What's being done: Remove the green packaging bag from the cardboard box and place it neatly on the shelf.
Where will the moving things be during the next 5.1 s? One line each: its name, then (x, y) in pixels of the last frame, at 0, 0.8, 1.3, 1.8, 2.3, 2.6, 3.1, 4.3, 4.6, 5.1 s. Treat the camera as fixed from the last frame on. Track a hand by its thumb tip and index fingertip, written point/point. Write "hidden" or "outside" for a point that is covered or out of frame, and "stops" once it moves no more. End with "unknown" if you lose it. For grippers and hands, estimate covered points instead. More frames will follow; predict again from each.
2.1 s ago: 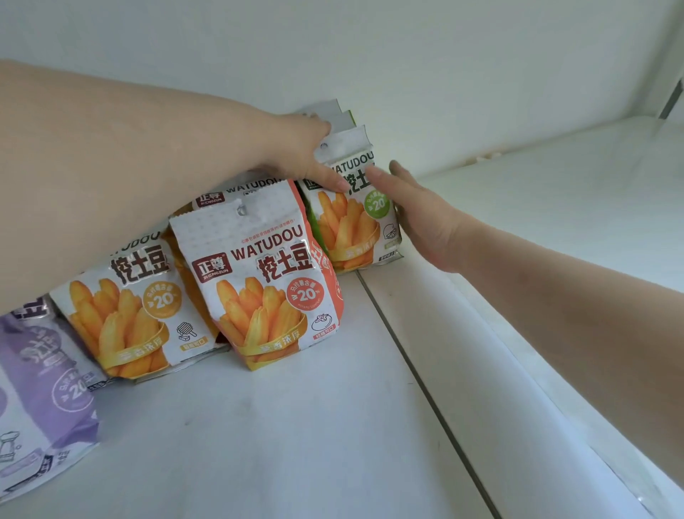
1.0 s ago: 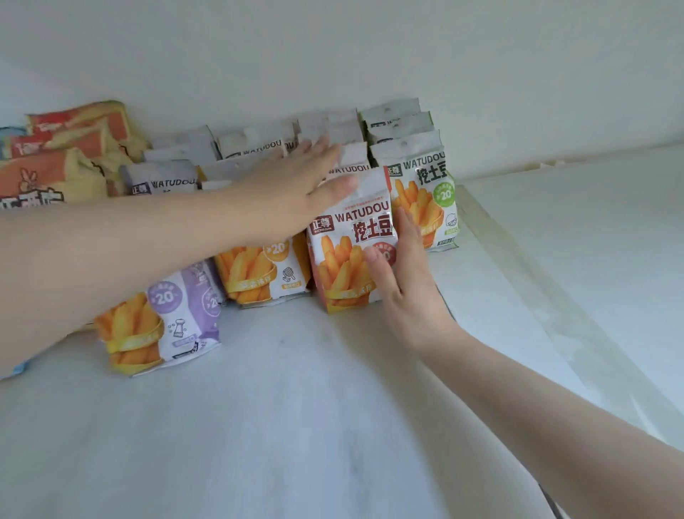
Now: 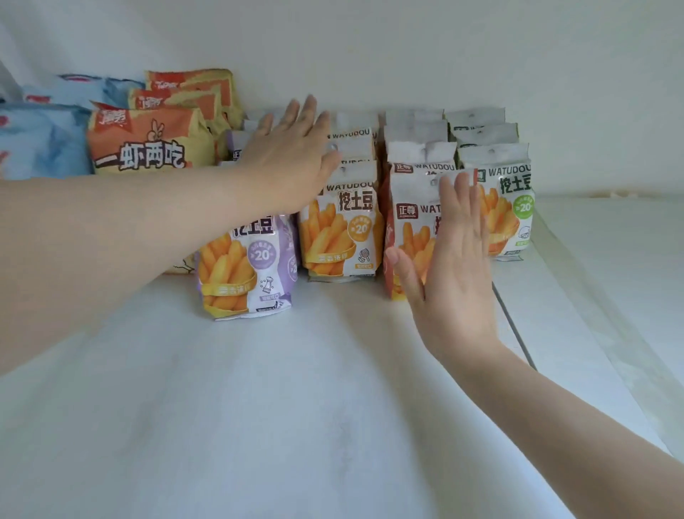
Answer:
purple and white potato snack bag: (245, 255) (245, 255) (245, 255) (245, 255) (248, 249) (258, 234) (242, 247) (245, 237) (231, 250) (231, 250)
yellow and white potato snack bag: (340, 223) (340, 223) (344, 224) (338, 227) (322, 213) stops
left hand: (335, 150)/(322, 108) (285, 197)/(280, 139) (340, 216)/(356, 159) (334, 211)/(344, 152) (225, 243)/(234, 175) (231, 242)/(237, 165) (187, 251)/(181, 171) (207, 245)/(196, 210) (77, 241)/(36, 183) (65, 261)/outside
right hand: (397, 237)/(451, 180) (326, 248)/(349, 213) (330, 232)/(348, 265) (340, 256)/(338, 280) (225, 267)/(242, 286) (237, 264)/(257, 284) (233, 284)/(239, 296) (250, 276)/(286, 249) (221, 294)/(240, 262) outside

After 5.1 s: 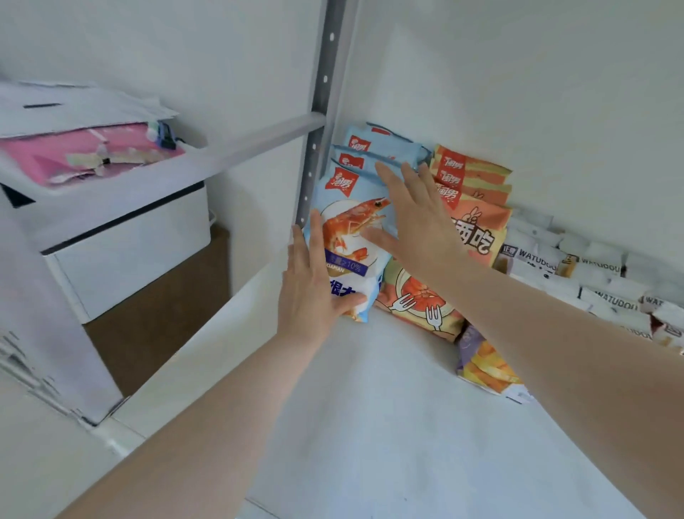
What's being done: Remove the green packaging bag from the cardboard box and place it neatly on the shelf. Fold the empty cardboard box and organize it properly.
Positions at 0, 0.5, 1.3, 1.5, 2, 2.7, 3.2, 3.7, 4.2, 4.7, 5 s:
left hand: (370, 292)/(314, 211) (377, 290)/(316, 219) (416, 338)/(411, 278) outside/(553, 504) unknown
right hand: (364, 225)/(383, 160) (442, 218)/(471, 171) (517, 329)/(537, 271) outside unknown

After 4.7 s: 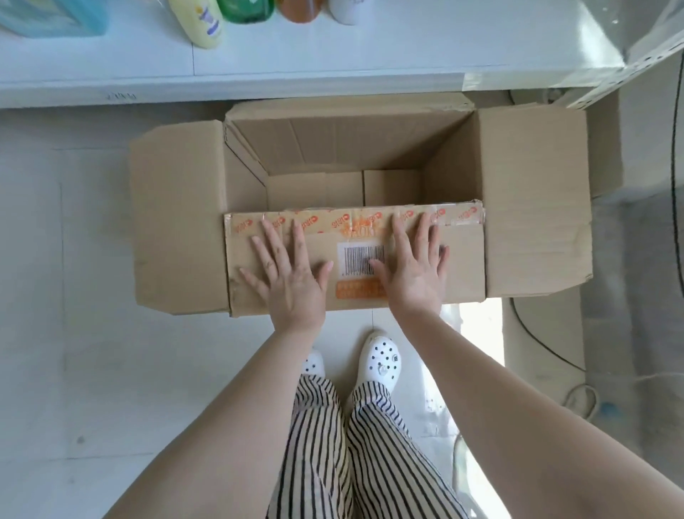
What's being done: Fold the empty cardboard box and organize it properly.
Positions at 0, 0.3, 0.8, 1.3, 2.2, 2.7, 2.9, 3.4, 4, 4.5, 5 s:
brown cardboard box: (355, 203) (356, 206) (356, 204) (352, 209) (380, 217) (390, 210) (390, 219) (359, 223) (362, 212) (314, 220) (291, 228)
left hand: (328, 261)/(293, 224) (329, 267)/(295, 232) (341, 210)/(329, 207) (351, 216)/(330, 222) (497, 274)/(466, 267) (610, 183)/(527, 177) (530, 182)/(515, 191) (408, 211)/(391, 235) (360, 216)/(346, 212) (143, 248)/(105, 244) (142, 267)/(130, 270)
right hand: (374, 255)/(400, 213) (372, 259)/(398, 221) (369, 203)/(385, 200) (372, 213)/(388, 219) (531, 294)/(532, 299) (548, 272)/(527, 284) (534, 281)/(518, 264) (438, 239)/(477, 215) (401, 215)/(444, 181) (185, 213)/(232, 180) (181, 236)/(224, 201)

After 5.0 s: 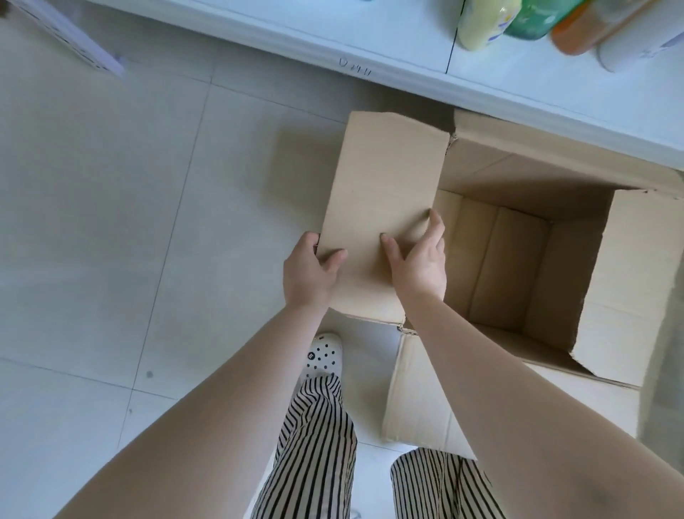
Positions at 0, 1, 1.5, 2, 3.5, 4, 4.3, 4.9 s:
brown cardboard box: (529, 268) (563, 265) (573, 268) (596, 288) (575, 278) (565, 281) (563, 313) (545, 362)
left hand: (340, 250)/(326, 250) (524, 290)/(523, 236) (513, 291)/(511, 245) (536, 415)/(507, 431) (542, 289)/(496, 236) (541, 295)/(489, 244) (538, 326)/(485, 273) (518, 375)/(466, 323)
right hand: (387, 232)/(435, 210) (591, 283)/(633, 265) (579, 302)/(620, 275) (581, 426)/(570, 429) (591, 297)/(639, 274) (578, 296)/(612, 268) (575, 327)/(610, 297) (568, 378)/(585, 342)

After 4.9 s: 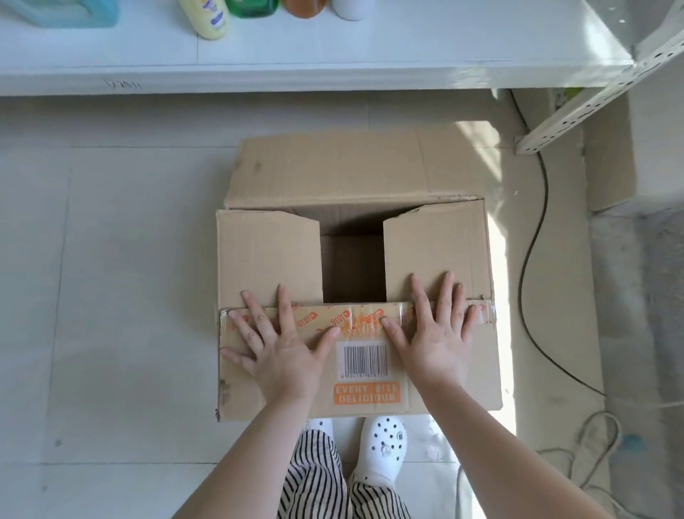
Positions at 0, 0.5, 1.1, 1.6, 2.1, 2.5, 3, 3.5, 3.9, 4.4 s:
brown cardboard box: (355, 304) (356, 303) (350, 298) (362, 296) (352, 298) (324, 294) (178, 303) outside outside outside
left hand: (339, 327)/(279, 288) (316, 184)/(229, 173) (342, 89)/(263, 6) (376, 186)/(345, 198) (304, 286)/(238, 251) (253, 295)/(183, 301) (124, 347)/(76, 395) outside outside outside
right hand: (387, 315)/(416, 276) (410, 171)/(488, 158) (435, 127)/(495, 137) (460, 187)/(505, 199) (449, 284)/(503, 290) (419, 259)/(463, 264) (237, 222)/(287, 201) (42, 239)/(97, 207) outside outside

